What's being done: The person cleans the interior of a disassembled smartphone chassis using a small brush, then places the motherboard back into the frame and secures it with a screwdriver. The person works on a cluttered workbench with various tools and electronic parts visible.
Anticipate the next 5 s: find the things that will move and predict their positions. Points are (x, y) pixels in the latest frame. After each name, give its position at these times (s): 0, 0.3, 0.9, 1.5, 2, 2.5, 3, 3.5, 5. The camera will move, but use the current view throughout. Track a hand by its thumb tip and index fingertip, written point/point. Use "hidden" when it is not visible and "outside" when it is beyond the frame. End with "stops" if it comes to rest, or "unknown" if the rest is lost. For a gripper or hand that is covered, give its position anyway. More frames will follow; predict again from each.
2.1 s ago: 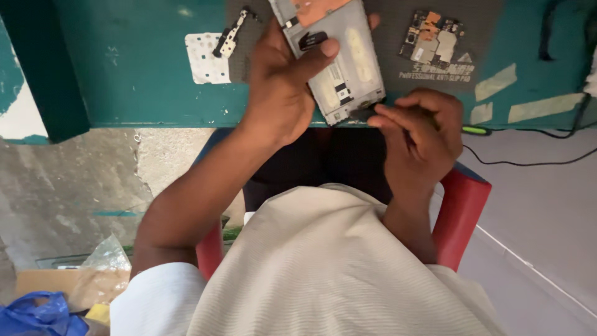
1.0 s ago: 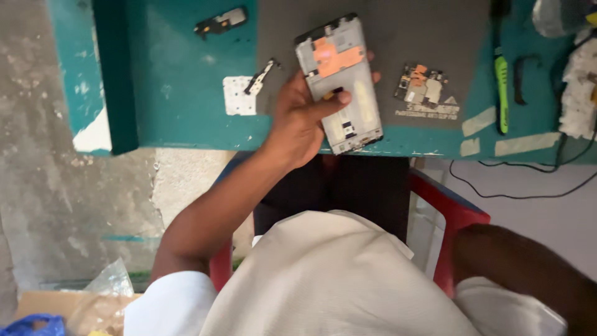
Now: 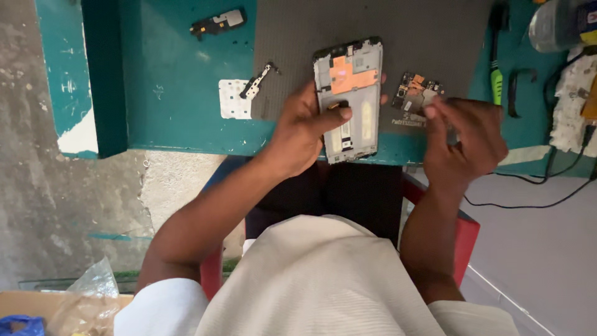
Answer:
smartphone chassis: (349, 100) (355, 100) (352, 98) (357, 98) (353, 111) (358, 128) (356, 131) (352, 125) (355, 118)
green and black toothbrush: (495, 69) (495, 69) hidden hidden hidden hidden hidden hidden (457, 114)
left hand: (350, 114)/(362, 72) (353, 102)/(371, 75) (355, 95)/(369, 69) (360, 93)/(369, 66) (353, 105)/(365, 75) (357, 119)/(374, 87) (356, 120)/(374, 93) (353, 116)/(369, 84) (351, 112)/(367, 92)
right hand: (429, 104)/(440, 100) (462, 95)/(466, 87) (502, 52)/(502, 39) outside outside outside outside outside (403, 104)/(417, 92)

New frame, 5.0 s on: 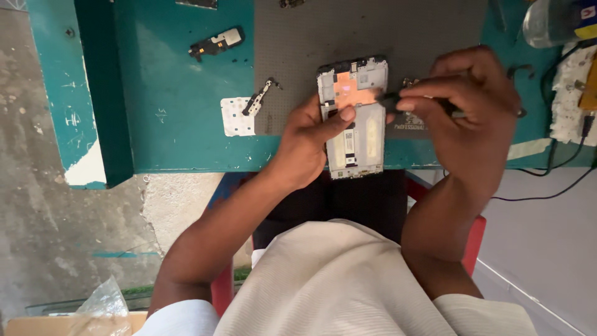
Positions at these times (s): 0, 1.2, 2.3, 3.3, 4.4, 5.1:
green and black toothbrush: (450, 108) (440, 92) (453, 90) (456, 90) (438, 89) (440, 90)
right hand: (399, 102)/(411, 90) (376, 92)/(378, 88) (389, 83)/(399, 78) (402, 84)/(409, 77) (369, 84)/(376, 79) (366, 86)/(374, 82)

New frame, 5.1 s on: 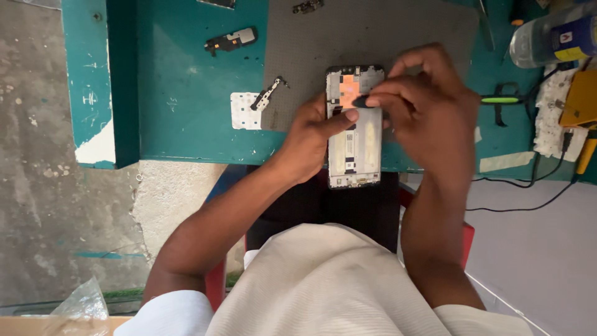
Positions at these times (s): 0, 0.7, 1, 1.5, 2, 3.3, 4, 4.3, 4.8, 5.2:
green and black toothbrush: (438, 100) (440, 95) (439, 98) (430, 90) (435, 91) (435, 45) (452, 73) (430, 48) (460, 72) (457, 100)
left hand: (354, 116)/(363, 98) (359, 117)/(369, 94) (359, 117)/(366, 95) (360, 119)/(365, 103) (362, 121)/(369, 101) (362, 125)/(372, 103) (364, 126)/(372, 102) (365, 126)/(371, 109) (362, 126)/(370, 102) (360, 125)/(367, 103)
right hand: (371, 93)/(378, 89) (380, 91)/(383, 88) (379, 92)/(387, 87) (366, 83)/(370, 80) (377, 81)/(379, 77) (372, 92)/(379, 82) (375, 97)/(381, 86) (365, 90)/(364, 89) (377, 99)/(383, 90) (383, 103)/(391, 99)

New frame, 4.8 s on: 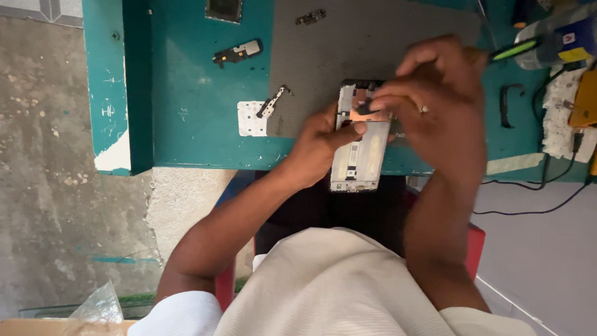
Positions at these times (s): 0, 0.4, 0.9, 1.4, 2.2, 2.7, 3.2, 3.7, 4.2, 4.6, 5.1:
smartphone chassis: (360, 136) (360, 135) (360, 135) (360, 138) (359, 136) (361, 136) (357, 128) (357, 128) (360, 132) (369, 129) (338, 112)
green and black toothbrush: (452, 73) (451, 99) (442, 109) (429, 105) (426, 108) (432, 107) (494, 70) (463, 77) (463, 80) (462, 83) (462, 86)
left hand: (362, 128)/(370, 106) (360, 128)/(367, 107) (359, 128)/(367, 106) (360, 129)/(367, 106) (359, 130)/(366, 106) (362, 129)/(366, 106) (358, 121)/(368, 100) (360, 124)/(369, 102) (364, 132)/(370, 105) (369, 131)/(374, 104) (343, 116)/(349, 81)
right hand: (374, 101)/(379, 93) (381, 106)/(388, 101) (381, 108)/(385, 105) (364, 111)/(371, 102) (368, 112)/(375, 106) (372, 105)/(382, 99) (477, 76)/(479, 56) (445, 99)/(461, 82) (360, 61)/(351, 33) (438, 45)/(421, 36) (400, 141)/(447, 83)

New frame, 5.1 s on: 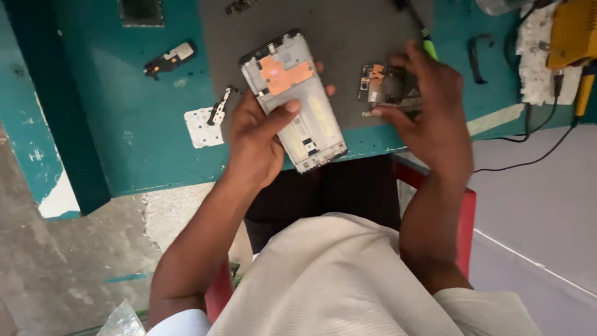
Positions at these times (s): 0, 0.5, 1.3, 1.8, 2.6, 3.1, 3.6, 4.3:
smartphone chassis: (293, 101) (297, 100) (300, 103) (304, 98) (308, 98) (309, 96) (313, 98) (312, 103)
phone motherboard: (382, 84) (401, 88) (445, 104) (444, 110) (445, 107) (365, 80) (306, 70) (293, 78)
left hand: (298, 105)/(300, 62) (314, 119)/(300, 63) (321, 127)/(301, 64) (326, 132)/(304, 62) (331, 138)/(310, 64) (328, 138)/(308, 66) (322, 139)/(304, 64) (327, 142)/(310, 72)
right hand: (373, 115)/(412, 43) (380, 109)/(449, 54) (462, 119)/(476, 72) (485, 121)/(474, 80) (480, 126)/(438, 60) (338, 114)/(407, 44) (292, 96)/(344, 45) (299, 88)/(308, 63)

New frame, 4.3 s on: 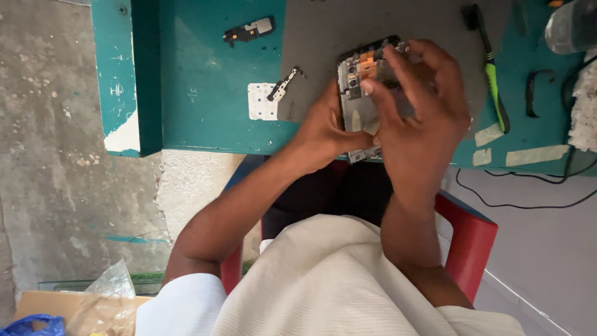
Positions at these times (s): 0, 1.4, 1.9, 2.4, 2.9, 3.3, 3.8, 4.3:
right hand: (367, 84)/(385, 61) (375, 71)/(405, 53) (374, 70)/(405, 52) (394, 65)/(412, 55) (412, 57)/(419, 50) (405, 56)/(413, 52) (404, 57)/(414, 52) (399, 60)/(411, 54)

